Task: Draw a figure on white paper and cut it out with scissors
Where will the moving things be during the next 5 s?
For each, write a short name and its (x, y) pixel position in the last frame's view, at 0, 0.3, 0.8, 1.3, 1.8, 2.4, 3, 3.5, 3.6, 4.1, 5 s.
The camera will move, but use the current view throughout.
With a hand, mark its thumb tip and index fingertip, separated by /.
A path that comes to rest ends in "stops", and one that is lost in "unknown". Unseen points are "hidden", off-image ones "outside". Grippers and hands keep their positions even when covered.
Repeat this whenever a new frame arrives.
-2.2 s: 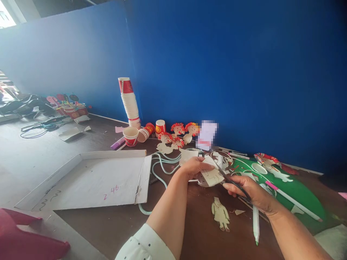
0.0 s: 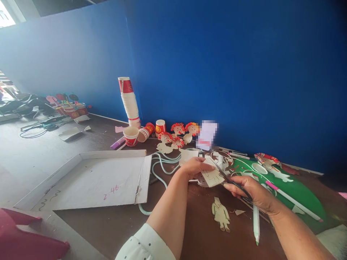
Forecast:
right hand: (224, 184)/(232, 193) (225, 185)/(231, 194) (225, 186)/(226, 191) (225, 185)/(224, 190) (225, 186)/(223, 190) (226, 187)/(226, 192) (227, 188)/(223, 190) (226, 189)/(222, 191) (226, 188)/(225, 192) (226, 187)/(227, 193) (225, 186)/(229, 195)

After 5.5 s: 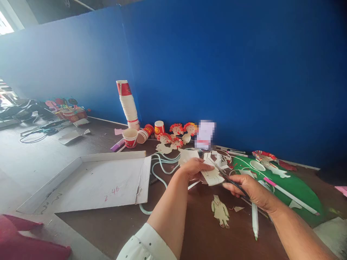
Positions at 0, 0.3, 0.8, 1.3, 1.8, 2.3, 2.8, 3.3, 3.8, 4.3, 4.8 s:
white paper piece with drawn figure and fringe: (211, 173) (211, 174) (211, 174) (212, 174) (212, 175) (211, 175) (212, 176) (212, 177) (211, 163) (209, 164) hidden
left hand: (216, 168)/(214, 167) (217, 170)/(213, 168) (217, 170)/(214, 168) (217, 170)/(213, 166) (217, 171)/(214, 169) (218, 171)/(215, 169) (218, 172)/(215, 170) (218, 173)/(214, 170) (213, 160)/(212, 157) (217, 159)/(213, 160) unknown
right hand: (223, 184)/(224, 189) (223, 183)/(224, 189) (222, 183)/(225, 190) (222, 182)/(223, 188) (223, 184)/(226, 191) (223, 183)/(227, 191) (224, 185)/(229, 192) (226, 185)/(231, 193) (222, 174)/(222, 181) (218, 177)/(218, 181) (219, 176)/(222, 184)

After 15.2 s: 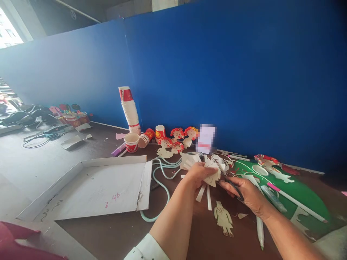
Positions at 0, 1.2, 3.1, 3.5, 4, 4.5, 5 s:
right hand: (221, 183)/(223, 190) (220, 183)/(226, 191) (222, 180)/(228, 190) (222, 181)/(228, 191) (222, 180)/(228, 191) (222, 179)/(221, 183) (223, 181)/(222, 185)

